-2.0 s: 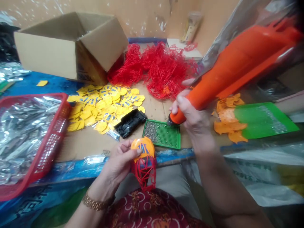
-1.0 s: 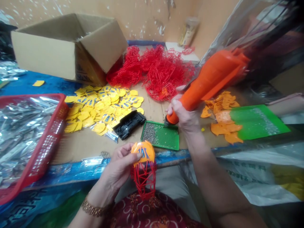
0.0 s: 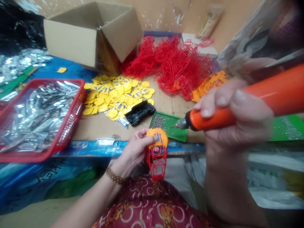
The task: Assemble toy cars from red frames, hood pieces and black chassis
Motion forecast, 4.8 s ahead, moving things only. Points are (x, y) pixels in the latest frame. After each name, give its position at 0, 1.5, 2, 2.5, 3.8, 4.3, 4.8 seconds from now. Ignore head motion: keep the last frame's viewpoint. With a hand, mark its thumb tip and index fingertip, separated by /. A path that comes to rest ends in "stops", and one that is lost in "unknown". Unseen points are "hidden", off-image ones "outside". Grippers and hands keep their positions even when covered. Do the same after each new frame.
orange electric screwdriver: (261, 101) hidden hidden hidden (240, 77) (249, 85) (266, 101)
red car frame with orange hood: (157, 153) (157, 158) (157, 158) (161, 173) (159, 158) (159, 157) (160, 152)
left hand: (161, 139)/(156, 135) (164, 145)/(157, 140) (164, 145)/(158, 139) (163, 158)/(165, 153) (161, 146)/(162, 144) (164, 147)/(163, 142) (165, 142)/(162, 138)

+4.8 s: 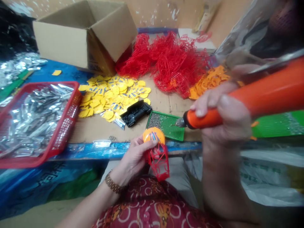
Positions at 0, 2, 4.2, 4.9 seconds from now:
orange electric screwdriver: (259, 98) hidden (260, 104) (240, 124)
left hand: (161, 143)/(159, 139) (152, 139)/(153, 136) (155, 141)/(153, 134) (157, 146)/(156, 138)

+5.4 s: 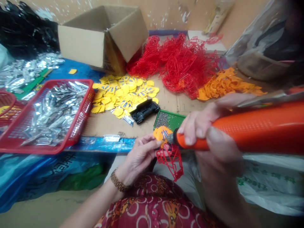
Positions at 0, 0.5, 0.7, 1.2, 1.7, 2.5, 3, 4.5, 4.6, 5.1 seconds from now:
orange electric screwdriver: (254, 129) (265, 125) (268, 123) (270, 94) (264, 82) outside stops
red car frame with orange hood: (168, 153) (168, 152) (166, 151) (163, 145) (134, 112) (128, 112) (112, 122) (150, 132) (150, 134) (153, 139)
black car chassis: (145, 111) (145, 111) (145, 111) (145, 111) (145, 111) (145, 111) (150, 102) hidden (157, 144) (158, 151)
left hand: (165, 143)/(163, 138) (162, 142)/(161, 136) (158, 140)/(159, 133) (158, 139)/(158, 127) (136, 103)/(135, 97) (128, 101)/(128, 94) (111, 106)/(112, 99) (151, 115)/(153, 104) (151, 117)/(155, 105) (150, 123)/(153, 112)

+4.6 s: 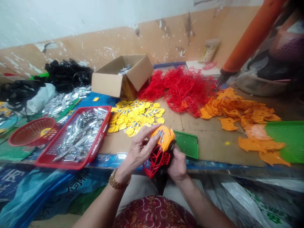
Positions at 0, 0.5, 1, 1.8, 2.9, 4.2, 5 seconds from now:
red car frame with orange hood: (159, 151) (162, 156) (159, 155) (159, 156) (164, 153) (171, 137) (160, 138)
black car chassis: (165, 161) (166, 168) (165, 164) (165, 164) (162, 164) (184, 124) (165, 140)
left hand: (159, 136)/(162, 126) (158, 142)/(161, 132) (153, 140)/(155, 130) (154, 139)/(158, 128) (159, 143)/(159, 128) (160, 140)/(159, 134) (155, 136)/(150, 126)
right hand: (173, 147)/(161, 138) (177, 142)/(158, 136) (173, 138)/(155, 135) (173, 136)/(160, 134) unknown

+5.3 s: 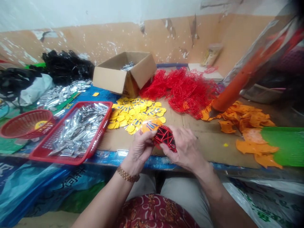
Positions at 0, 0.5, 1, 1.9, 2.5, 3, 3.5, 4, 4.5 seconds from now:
red car frame with orange hood: (161, 134) (162, 132) (158, 142) (162, 140) (158, 146) (154, 144) (155, 145) (132, 153) (120, 154)
black car chassis: (164, 138) (164, 136) (160, 147) (159, 140) (158, 155) (156, 153) (156, 154) (133, 161) (120, 162)
left hand: (159, 131)/(156, 124) (167, 137)/(164, 130) (161, 139)/(161, 133) (170, 150)/(164, 138) (162, 141)/(159, 133) (154, 141)/(157, 138) (156, 147)/(155, 135) (134, 155)/(138, 148) (120, 154)/(126, 147)
right hand: (160, 143)/(166, 127) (162, 143)/(169, 128) (161, 151)/(169, 132) (162, 159)/(164, 146) (156, 164)/(162, 141) (158, 166)/(165, 142) (156, 169)/(159, 150) (167, 139)/(165, 133) (142, 133)/(142, 129)

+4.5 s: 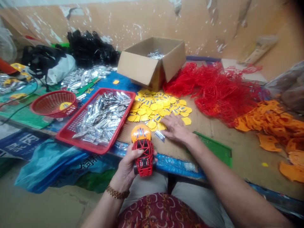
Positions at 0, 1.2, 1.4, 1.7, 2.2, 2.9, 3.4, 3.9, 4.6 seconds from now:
red car frame with orange hood: (143, 150) (170, 146) (169, 147) (166, 144) (169, 144) (181, 156) (182, 153) (181, 158) (183, 162)
black car chassis: (143, 159) (170, 155) (167, 154) (165, 152) (167, 151) (180, 165) (179, 161) (175, 162) (176, 163)
yellow roof piece with blue markings: (161, 126) (185, 147) (187, 152) (185, 152) (185, 160) (193, 151) (190, 156) (192, 164) (190, 162)
left hand: (145, 151)/(148, 144) (173, 146)/(173, 137) (171, 144)/(173, 138) (167, 140)/(173, 136) (170, 144)/(173, 140) (185, 153)/(183, 136) (187, 151)/(184, 135) (185, 155)/(182, 138) (187, 155)/(183, 150)
right hand: (162, 130)/(161, 126) (182, 150)/(182, 143) (182, 156)/(181, 148) (181, 156)/(182, 148) (185, 165)/(181, 156) (191, 156)/(194, 148) (190, 163)/(193, 155) (192, 170)/(195, 166) (194, 169)/(193, 163)

